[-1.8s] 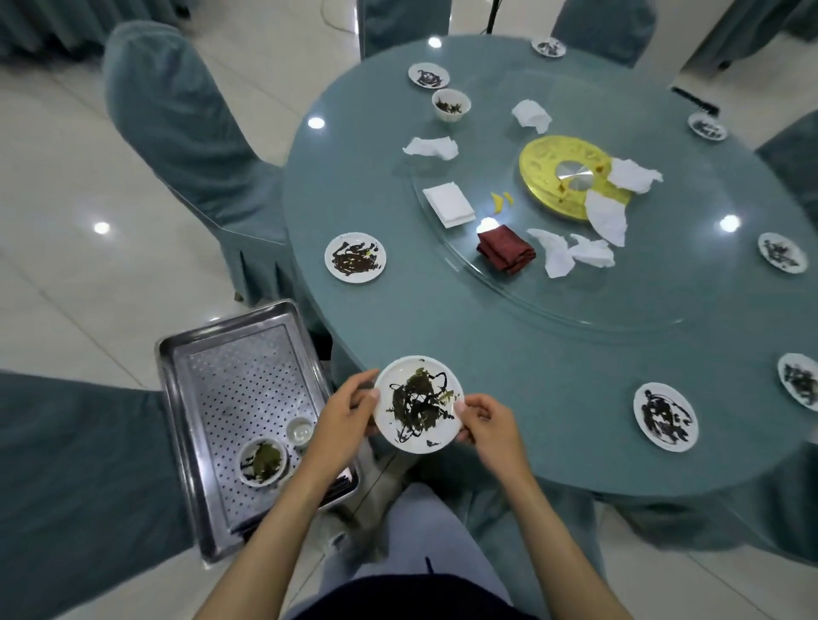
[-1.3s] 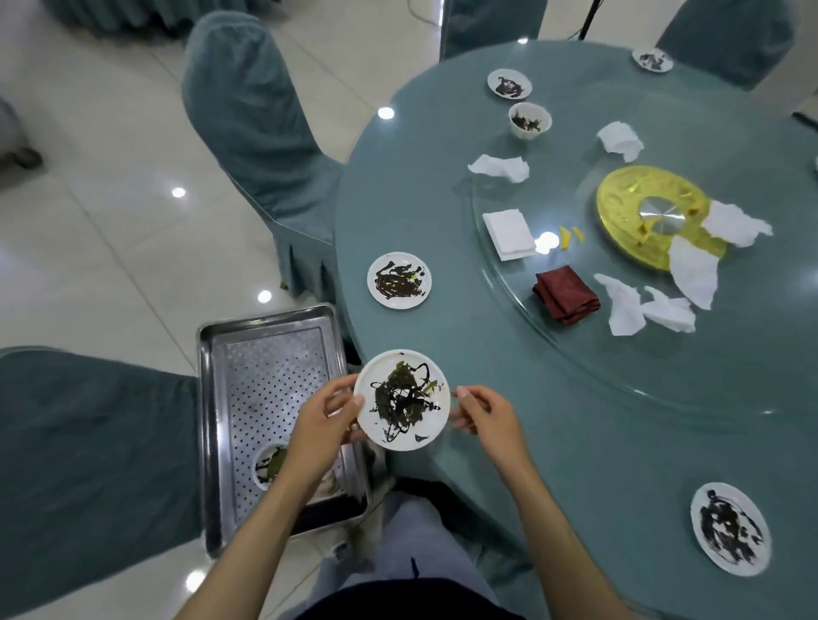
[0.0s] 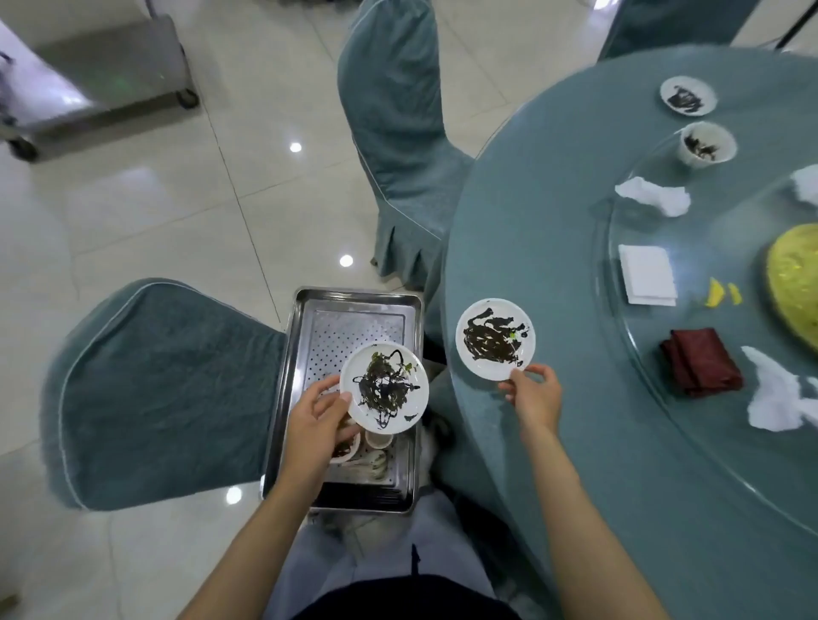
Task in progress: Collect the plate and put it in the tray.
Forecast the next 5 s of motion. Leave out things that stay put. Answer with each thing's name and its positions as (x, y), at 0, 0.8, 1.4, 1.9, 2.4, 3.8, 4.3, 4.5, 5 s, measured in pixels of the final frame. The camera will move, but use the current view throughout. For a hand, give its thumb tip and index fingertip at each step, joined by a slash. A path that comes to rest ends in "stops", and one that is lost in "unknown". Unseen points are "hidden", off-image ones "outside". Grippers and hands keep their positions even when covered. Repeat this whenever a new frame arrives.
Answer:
small white sauce-stained plate: (495, 339) (294, 468) (134, 420) outside (114, 160) outside outside outside outside
left hand: (348, 397)/(343, 380) (246, 455)/(255, 431) (91, 410)/(108, 379) outside (85, 155)/(97, 135) outside outside outside outside
right hand: (514, 376)/(522, 370) (348, 495)/(346, 487) (190, 445)/(200, 440) (78, 326)/(94, 320) (183, 215)/(191, 218) outside outside outside outside

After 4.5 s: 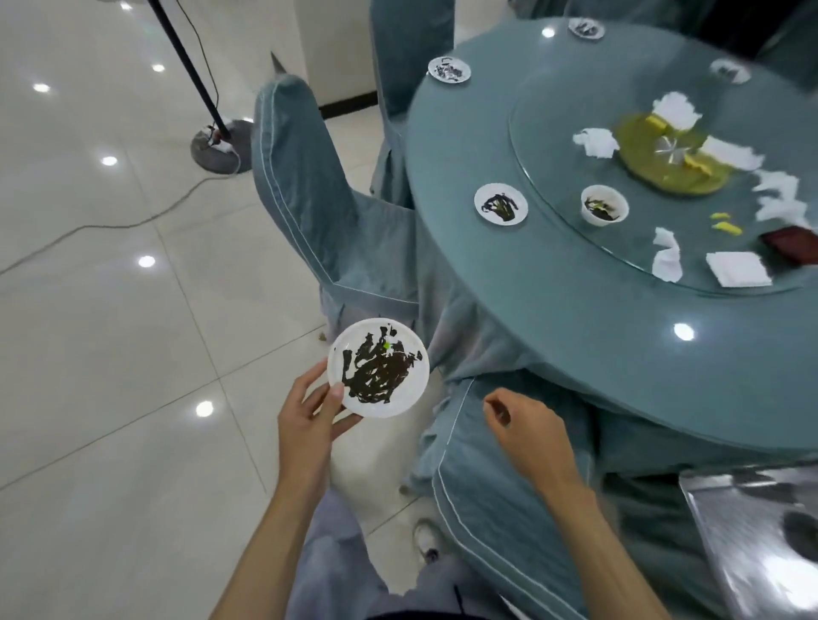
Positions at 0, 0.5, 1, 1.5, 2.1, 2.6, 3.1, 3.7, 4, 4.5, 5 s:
small white sauce-stained plate: (378, 367) (350, 266) (399, 201) (412, 156) (355, 110) hidden hidden hidden hidden hidden hidden
small white sauce-stained plate: (501, 205) (501, 205) (501, 205) (501, 204) (423, 136) (253, 85) (234, 41) (309, 5) outside outside outside
left hand: (342, 386)/(332, 364) (314, 271)/(313, 253) (371, 198)/(371, 188) (386, 152)/(386, 142) (331, 110)/(332, 99) (208, 64)/(210, 51) (198, 28)/(202, 16) outside outside outside outside
right hand: (490, 408)/(496, 418) (448, 302)/(449, 309) (478, 230)/(479, 237) (503, 217)/(499, 225) (427, 151)/(427, 156) (274, 98)/(277, 110) (280, 51)/(284, 52) (360, 48)/(365, 49) (374, 40)/(379, 43) (392, 27)/(396, 29) (442, 74)/(438, 77)

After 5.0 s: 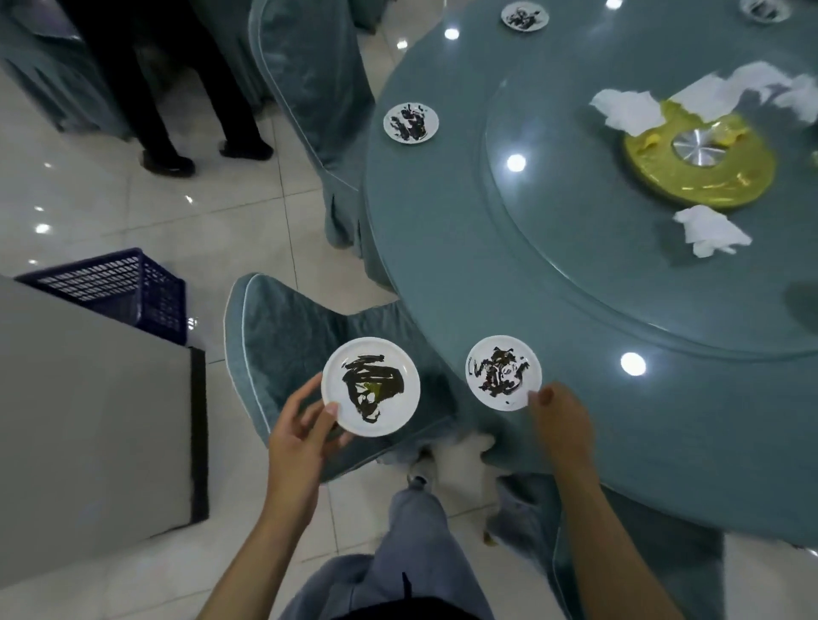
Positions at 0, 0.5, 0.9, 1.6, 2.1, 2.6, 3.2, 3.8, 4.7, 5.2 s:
small white sauce-stained plate: (371, 386) (309, 310) (197, 224) hidden hidden hidden hidden hidden hidden hidden
small white sauce-stained plate: (504, 372) (483, 356) (360, 273) (157, 174) (196, 115) (267, 51) (282, 28) outside hidden hidden
small white sauce-stained plate: (410, 123) (410, 123) (410, 123) (410, 123) (410, 123) (410, 123) (414, 117) outside outside outside
left hand: (336, 409)/(325, 381) (277, 329)/(270, 303) (184, 239)/(197, 224) (91, 174)/(99, 152) (150, 109)/(157, 93) (232, 37)/(239, 24) (250, 12)/(258, 1) outside outside outside
right hand: (535, 395)/(541, 406) (504, 379)/(507, 386) (370, 292)/(372, 296) (185, 176)/(186, 179) (254, 132)/(252, 129) (378, 138)/(379, 143) (403, 127)/(400, 134) outside outside outside

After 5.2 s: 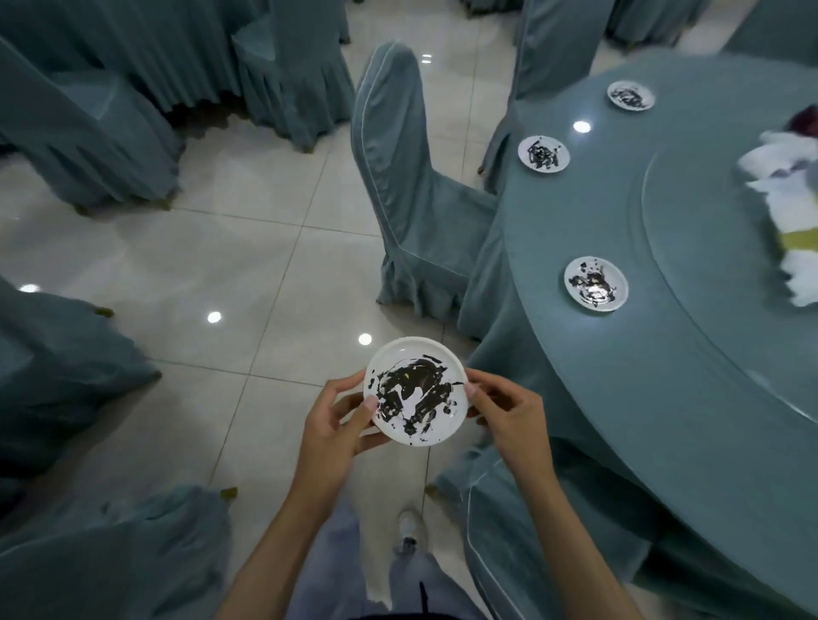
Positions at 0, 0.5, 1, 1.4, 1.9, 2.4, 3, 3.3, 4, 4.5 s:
small white sauce-stained plate: (417, 391) (424, 276) (471, 223) (505, 199) (496, 181) hidden hidden hidden hidden hidden
small white sauce-stained plate: (596, 284) (596, 284) (596, 284) (595, 280) (554, 207) (451, 120) (447, 75) (464, 47) (436, 11) outside
small white sauce-stained plate: (543, 153) (543, 153) (543, 153) (543, 153) (543, 153) (543, 153) (543, 153) (543, 153) (510, 100) outside
left hand: (372, 401)/(368, 380) (384, 270)/(386, 253) (443, 208)/(449, 194) (483, 180)/(489, 168) (478, 165)/(483, 153) (425, 111)/(433, 97) (425, 74)/(431, 64) (443, 43)/(448, 31) (421, 14)/(428, 3) outside
right hand: (468, 389)/(467, 374) (528, 315)/(528, 317) (588, 309)/(585, 315) (606, 307)/(595, 319) (563, 239)/(562, 241) (470, 161)/(468, 166) (512, 148)/(510, 149) (544, 173)/(542, 179) (506, 127)/(510, 133) (445, 14)/(446, 14)

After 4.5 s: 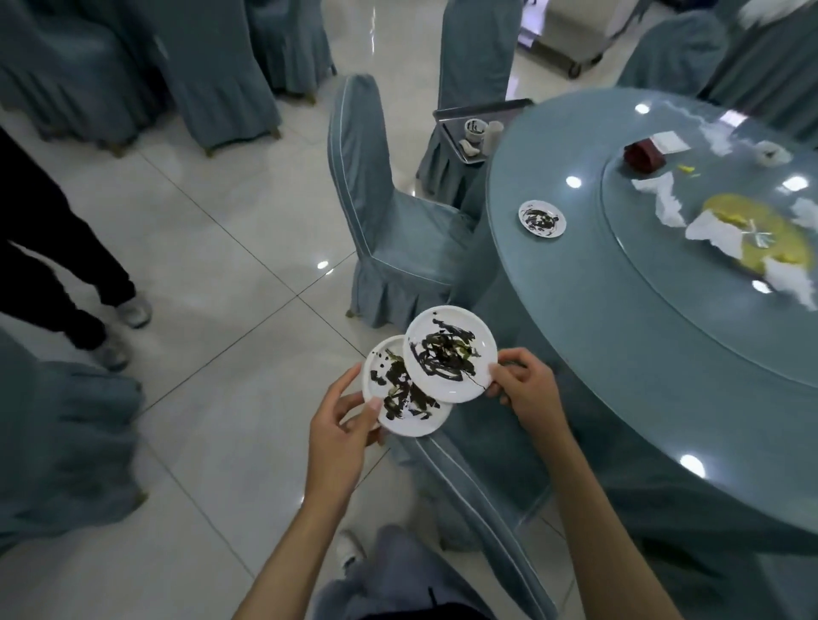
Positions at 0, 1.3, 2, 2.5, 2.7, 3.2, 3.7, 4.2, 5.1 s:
small white sauce-stained plate: (450, 353) (440, 217) (466, 148) (465, 122) (456, 112) (393, 54) (340, 5) hidden hidden
small white sauce-stained plate: (542, 219) (542, 219) (542, 219) (540, 221) (534, 211) (457, 105) (370, 40) (392, 22) (483, 22)
left hand: (380, 397)/(362, 363) (413, 214)/(420, 199) (442, 149)/(449, 135) (445, 118)/(451, 107) (436, 109)/(441, 98) (377, 57)/(384, 49) (334, 12)/(340, 4) (374, 10)/(381, 5) (473, 15)/(483, 14)
right hand: (491, 368)/(492, 365) (470, 244)/(473, 237) (516, 240)/(517, 243) (538, 237)/(536, 243) (530, 227)/(529, 233) (454, 119)/(454, 125) (383, 47)/(383, 50) (405, 43)/(404, 41) (487, 36)/(492, 37)

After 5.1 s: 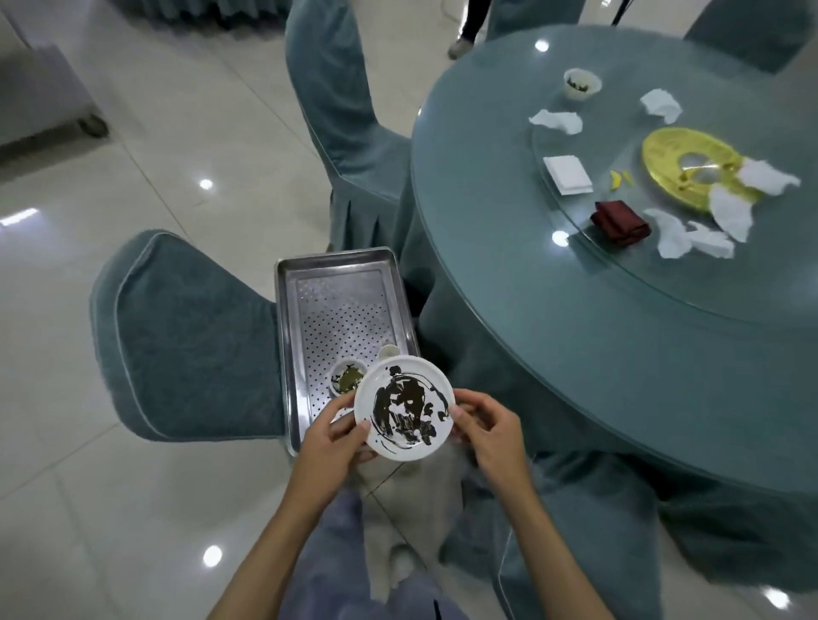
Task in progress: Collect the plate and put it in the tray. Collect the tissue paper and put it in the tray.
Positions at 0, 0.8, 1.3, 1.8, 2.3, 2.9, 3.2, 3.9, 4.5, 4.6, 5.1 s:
small white sauce-stained plate: (405, 408) (359, 305) (367, 316) (372, 340) (363, 337) stops
glass turntable with yellow hub: (699, 171) (699, 171) (699, 171) (699, 171) (699, 171) (699, 171) (699, 171) (699, 171) (727, 140) stops
left hand: (368, 426)/(363, 397) (332, 311)/(326, 296) (348, 320)/(345, 314) (351, 344)/(355, 336) (349, 320)/(351, 314) (375, 306)/(385, 300) (427, 281)/(438, 274) (524, 241)/(530, 234) (557, 235)/(568, 208) (557, 236)/(571, 211) (585, 255)/(604, 237)
right hand: (452, 411)/(452, 397) (392, 304)/(387, 292) (390, 319)/(385, 308) (391, 344)/(386, 338) (413, 332)/(411, 325) (470, 322)/(471, 313) (521, 323)/(524, 314) (600, 271)/(627, 256) (632, 284)/(644, 261) (636, 286)/(645, 268) (636, 239)/(631, 229)

